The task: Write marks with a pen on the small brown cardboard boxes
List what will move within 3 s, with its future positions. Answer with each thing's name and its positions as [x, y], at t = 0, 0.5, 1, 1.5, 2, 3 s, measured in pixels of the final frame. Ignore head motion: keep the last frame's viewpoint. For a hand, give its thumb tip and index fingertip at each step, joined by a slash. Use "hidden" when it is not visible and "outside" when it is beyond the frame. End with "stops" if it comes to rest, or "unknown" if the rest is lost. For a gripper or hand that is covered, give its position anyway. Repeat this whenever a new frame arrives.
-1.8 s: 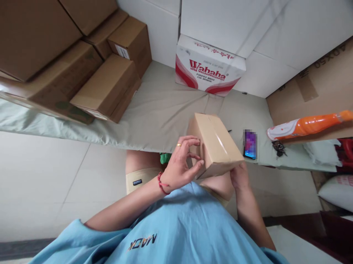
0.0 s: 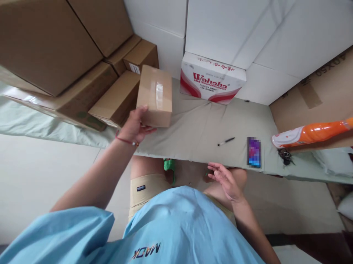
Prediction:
small plain brown cardboard box: [155, 96] [158, 87] [160, 78] stops
right hand: [215, 171]/[210, 165] [211, 175]/[208, 169] [217, 165]/[215, 166] [221, 171]/[220, 172] [218, 169]/[217, 169] [215, 166]/[214, 167]

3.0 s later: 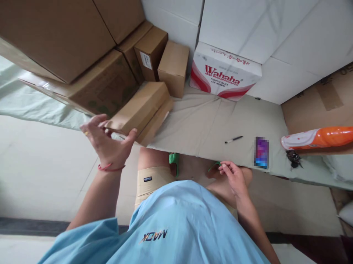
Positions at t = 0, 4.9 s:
right hand: [223, 164]/[220, 164] [230, 149]/[225, 146]

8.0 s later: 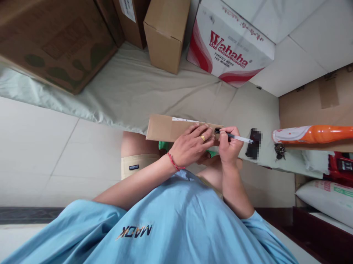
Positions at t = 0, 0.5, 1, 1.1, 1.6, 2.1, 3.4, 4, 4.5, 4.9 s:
black and clear pen: [236, 137] [238, 138] [241, 138] [242, 138] [236, 136] [239, 135] [240, 138] [250, 141] [231, 133] [232, 133]
right hand: [223, 131]/[220, 133] [226, 133]/[224, 135] [230, 131]/[229, 133] [230, 130]/[230, 133] [224, 129]/[222, 130] [229, 129]/[227, 131] [231, 131]/[229, 132] [244, 131]/[243, 128] [232, 137]/[237, 128] [247, 145]/[260, 150]

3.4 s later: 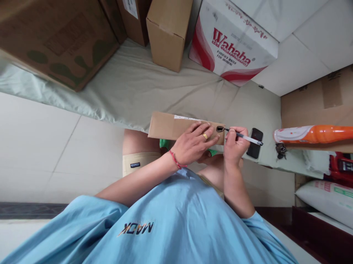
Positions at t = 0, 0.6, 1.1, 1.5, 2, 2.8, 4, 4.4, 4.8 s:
long brown cardboard box with white label: [186, 129] [187, 129] [188, 130] [189, 129] [190, 130] [189, 131] [190, 131] [190, 131] [197, 132]
black and clear pen: [243, 136] [253, 140] [233, 132] stops
black smartphone: [255, 144] [255, 144] [255, 144] [257, 142] [251, 148] [230, 147] [256, 146] [256, 143] [258, 146]
left hand: [208, 142]/[218, 137] [208, 140]/[213, 138] [208, 141]/[213, 139] [209, 141]/[213, 139] [208, 140]/[213, 139] [200, 141]/[214, 136] [202, 141]/[212, 138] [202, 141]/[212, 138] [200, 144]/[208, 150]
right hand: [232, 130]/[231, 130] [246, 130]/[244, 127] [233, 136]/[238, 127] [248, 145]/[261, 149] [241, 150]/[253, 154] [214, 152]/[230, 142] [245, 147]/[259, 149] [248, 145]/[257, 145] [249, 154]/[248, 153]

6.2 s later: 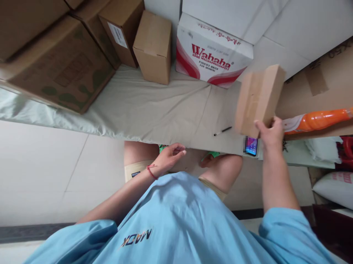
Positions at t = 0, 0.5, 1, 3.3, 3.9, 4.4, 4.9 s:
small plain brown cardboard box: [153, 48] [153, 48] [153, 48] [191, 133] [223, 146] [220, 142] [200, 145]
long brown cardboard box with white label: [259, 100] [269, 100] [277, 100] stops
black and clear pen: [223, 131] [223, 131] [223, 131] [272, 158] [268, 167] [258, 166] [246, 165]
left hand: [188, 151]/[185, 151] [166, 155]/[162, 157] [161, 78]/[121, 50] [159, 131]/[167, 129] [183, 128]/[196, 139] [189, 140]/[185, 151] unknown

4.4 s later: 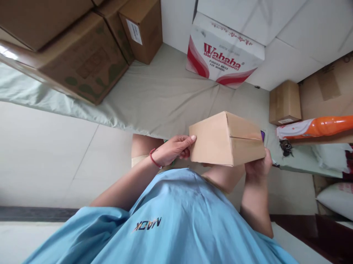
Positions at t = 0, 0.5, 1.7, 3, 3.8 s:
small plain brown cardboard box: [226, 139] [208, 140] [222, 148] [224, 136] [212, 142]
black and clear pen: [268, 166] [257, 163] [269, 169] [245, 180] [225, 106]
right hand: [261, 145]/[250, 140] [234, 151]/[241, 136] [259, 151]/[253, 147] [220, 166]/[216, 161] [214, 118]/[210, 119]

